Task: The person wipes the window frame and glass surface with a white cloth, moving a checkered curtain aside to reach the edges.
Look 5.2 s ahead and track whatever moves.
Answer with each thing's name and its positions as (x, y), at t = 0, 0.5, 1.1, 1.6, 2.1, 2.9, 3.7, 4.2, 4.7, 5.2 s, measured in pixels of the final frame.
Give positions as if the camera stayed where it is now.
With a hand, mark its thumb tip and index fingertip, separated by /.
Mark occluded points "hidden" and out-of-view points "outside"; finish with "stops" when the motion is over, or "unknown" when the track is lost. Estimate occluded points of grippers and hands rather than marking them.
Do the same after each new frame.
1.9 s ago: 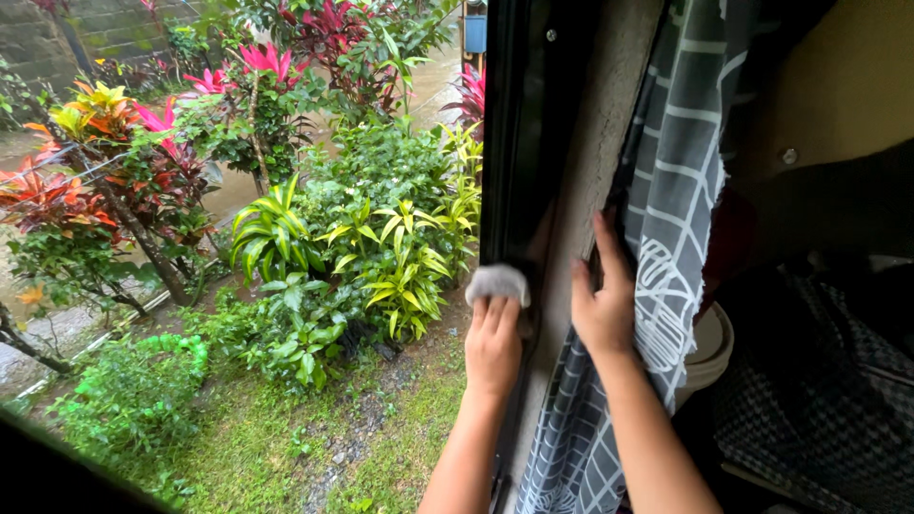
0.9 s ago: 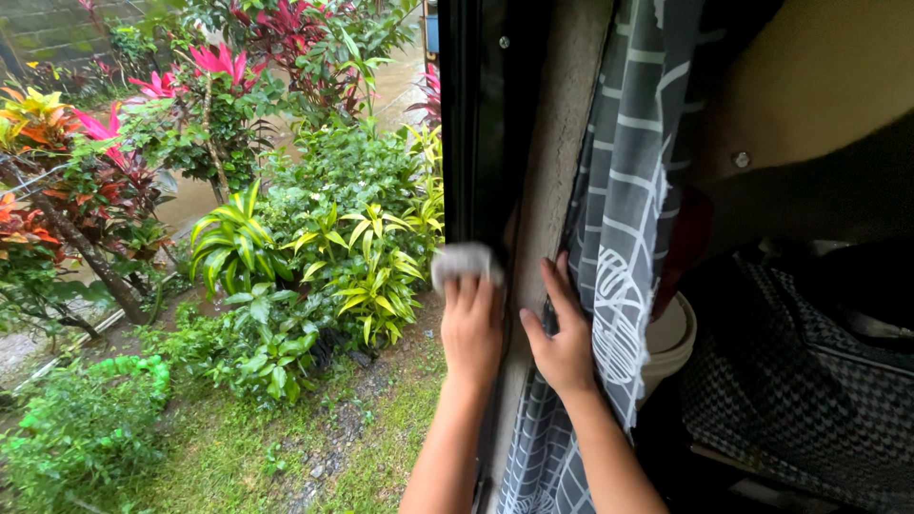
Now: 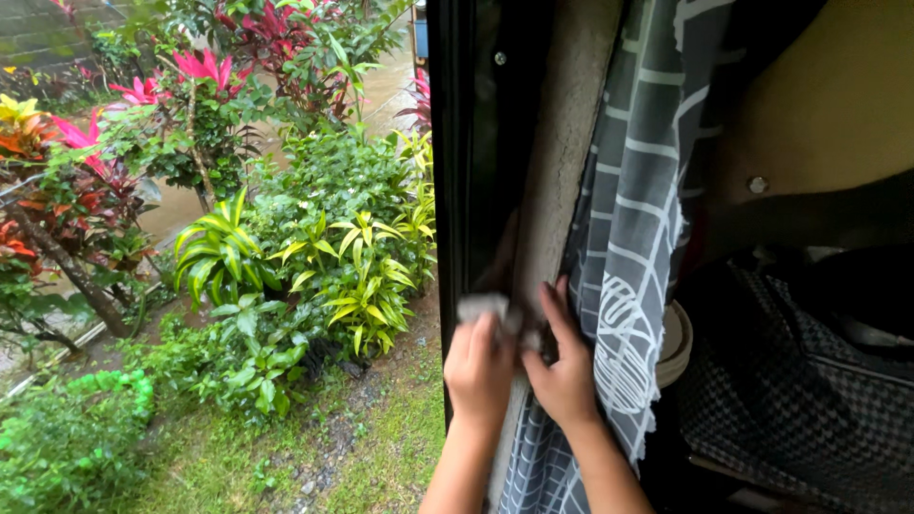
white cloth: (490, 311) (497, 258) (491, 370) (471, 341) (466, 301) (461, 320) (469, 315) (472, 235) (465, 369) (455, 359)
gray checkered curtain: (628, 264) (622, 287) (619, 301) (619, 297) (620, 297) (616, 290) (615, 282) (614, 296) (608, 289) (612, 288)
left hand: (502, 334)/(494, 316) (514, 279)/(497, 252) (504, 382)/(490, 364) (492, 371)/(487, 342) (495, 344)/(480, 312) (491, 343)/(469, 314) (496, 350)/(487, 315) (491, 282)/(488, 238) (488, 400)/(477, 371) (490, 373)/(466, 345)
right hand: (527, 346)/(545, 287) (525, 344)/(545, 287) (521, 346)/(537, 291) (519, 350)/(537, 292) (517, 352)/(536, 296) (521, 351)/(537, 295) (519, 353)/(536, 296) (522, 362)/(535, 310) (521, 365)/(520, 334) (521, 366)/(520, 334)

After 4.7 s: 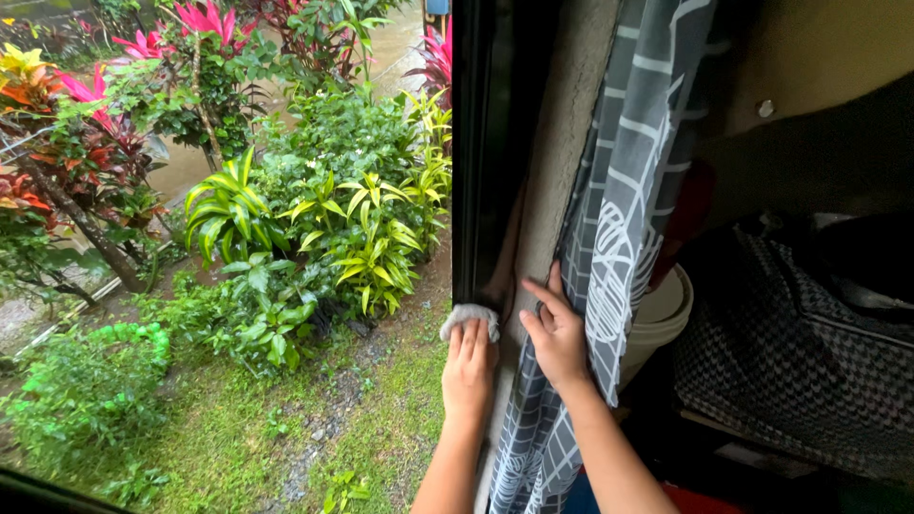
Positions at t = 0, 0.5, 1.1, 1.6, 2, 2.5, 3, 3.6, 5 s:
white cloth: (470, 318) (461, 307) (464, 338) (484, 336) (483, 325) (480, 302) (496, 289) (507, 277) (512, 211)
gray checkered curtain: (611, 243) (615, 243) (602, 250) (609, 253) (609, 253) (606, 252) (607, 254) (608, 249) (632, 220)
left hand: (491, 348)/(481, 321) (494, 321)/(472, 293) (458, 349)/(458, 332) (483, 350)/(483, 338) (489, 337)/(483, 325) (487, 319)/(480, 298) (509, 301)/(500, 282) (511, 279)/(504, 256) (509, 240)/(506, 194)
right hand: (524, 314)/(524, 285) (523, 315)/(524, 286) (515, 312)/(516, 284) (516, 314)/(516, 288) (517, 315)/(518, 288) (518, 317)/(517, 290) (522, 311)/(521, 304) (528, 312)/(523, 299) (599, 255)/(656, 218)

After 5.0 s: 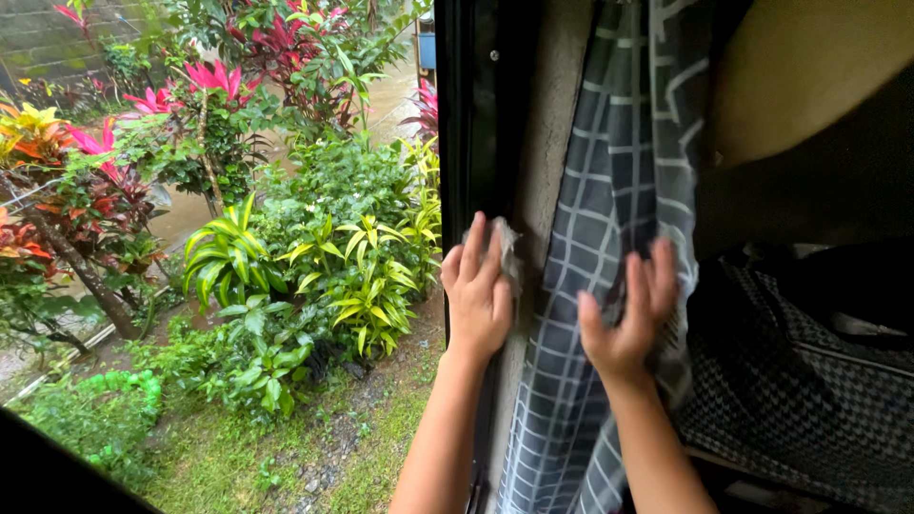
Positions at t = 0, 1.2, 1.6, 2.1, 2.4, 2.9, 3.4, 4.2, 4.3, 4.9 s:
white cloth: (504, 250) (507, 263) (499, 248) (477, 369) (481, 332) (478, 326) (472, 333) (468, 360) (469, 359) (484, 295)
gray checkered curtain: (614, 257) (582, 280) (582, 277) (576, 268) (573, 267) (576, 267) (577, 270) (577, 274) (578, 273) (594, 287)
left hand: (501, 278)/(498, 234) (503, 279)/(499, 254) (490, 270)/(498, 242) (471, 398)/(484, 368) (482, 360)/(488, 331) (481, 358)/(478, 321) (475, 354)/(458, 322) (472, 378)/(457, 350) (474, 377)/(458, 353) (491, 310)/(475, 288)
right hand: (586, 290)/(636, 255) (532, 287)/(545, 213) (524, 286)/(548, 214) (514, 292)/(538, 224) stops

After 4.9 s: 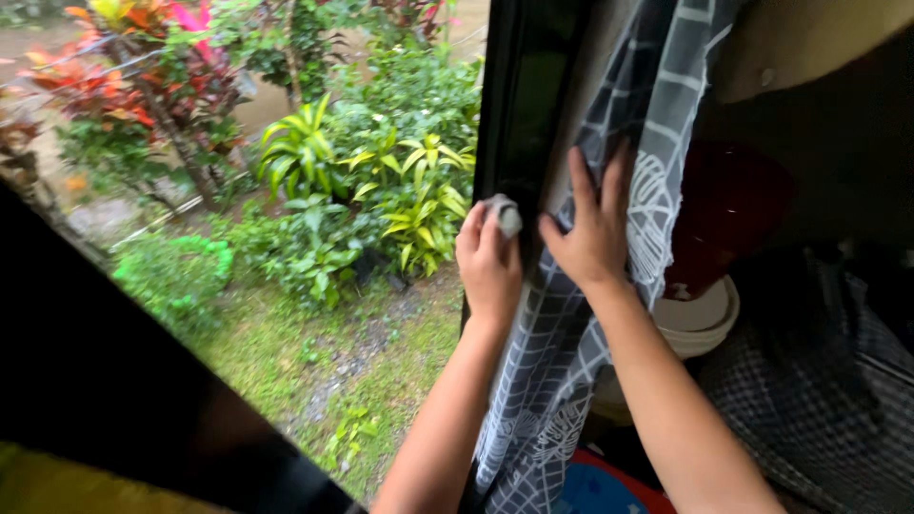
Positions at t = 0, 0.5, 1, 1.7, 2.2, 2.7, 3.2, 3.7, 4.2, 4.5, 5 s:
white cloth: (504, 216) (520, 215) (510, 235) (522, 234) (523, 237) (532, 192) (527, 213) (522, 230) (545, 156) (511, 258) (528, 164)
gray checkered curtain: (623, 228) (613, 213) (618, 214) (628, 232) (624, 230) (630, 238) (629, 228) (625, 227) (637, 224) stops
left hand: (508, 231)/(495, 206) (534, 227)/(519, 204) (523, 242)/(514, 226) (525, 241)/(517, 229) (526, 246)/(512, 232) (533, 203)/(520, 183) (527, 218)/(512, 198) (524, 240)/(510, 221) (543, 179)/(534, 148) (525, 274)/(508, 249) (524, 196)/(527, 151)
right hand: (543, 217)/(576, 150) (542, 215)/(566, 150) (539, 224)/(563, 152) (549, 236)/(564, 170) (547, 239)/(563, 170) (557, 241)/(564, 173) (553, 233)/(562, 166) (546, 233)/(565, 169) (556, 235)/(572, 174) (550, 239)/(575, 175) (559, 247)/(577, 179)

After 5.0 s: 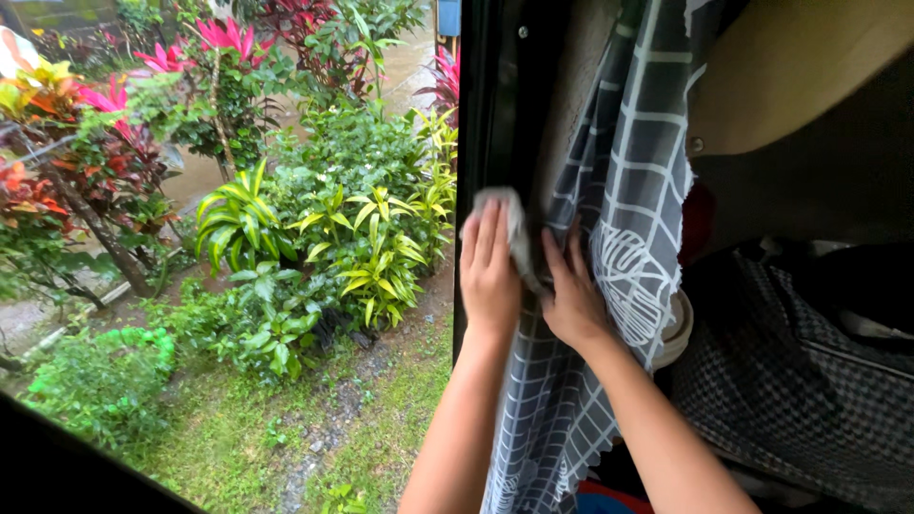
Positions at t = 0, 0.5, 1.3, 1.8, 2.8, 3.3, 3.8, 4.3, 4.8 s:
white cloth: (504, 218) (493, 188) (488, 252) (478, 193) (472, 270) (465, 352) (471, 336) (493, 304) (506, 260)
left hand: (504, 248)/(502, 207) (496, 222)/(498, 172) (470, 248)/(473, 208) (492, 226)/(477, 188) (472, 293)/(471, 262) (463, 371)/(460, 341) (480, 344)/(480, 334) (504, 319)/(497, 301) (521, 279)/(506, 264)

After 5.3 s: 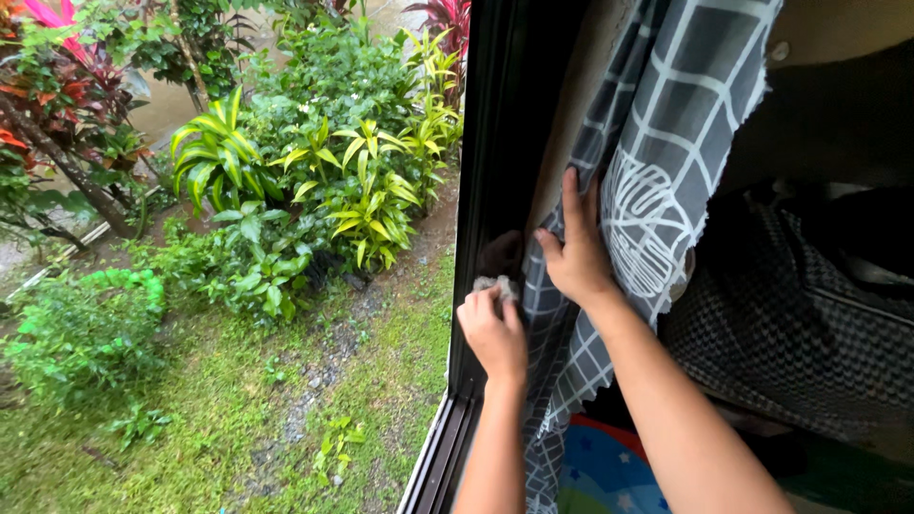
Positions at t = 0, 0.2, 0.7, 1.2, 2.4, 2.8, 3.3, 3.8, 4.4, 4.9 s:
white cloth: (496, 290) (481, 249) (479, 293) (470, 280) (500, 269) (502, 213) (509, 219) (506, 225) (511, 228) (509, 265)
gray checkered curtain: (631, 221) (643, 219) (635, 217) (635, 216) (639, 215) (632, 215) (674, 243) (657, 213) (615, 209) (611, 200)
left hand: (507, 299)/(497, 290) (507, 274)/(486, 251) (500, 302)/(467, 288) (485, 285)/(461, 267) (518, 278)/(509, 270) (522, 227)/(512, 215) (517, 235)/(510, 223) (515, 240)/(510, 231) (529, 246)/(521, 228) (520, 274)/(511, 268)
right hand: (539, 232)/(572, 170) (538, 235)/(574, 172) (535, 234)/(569, 172) (533, 235)/(567, 175) (539, 235)/(569, 178) (550, 238)/(559, 176) (603, 263)/(601, 252) (563, 294)/(592, 251) (570, 264)/(549, 235) (544, 271)/(537, 220)

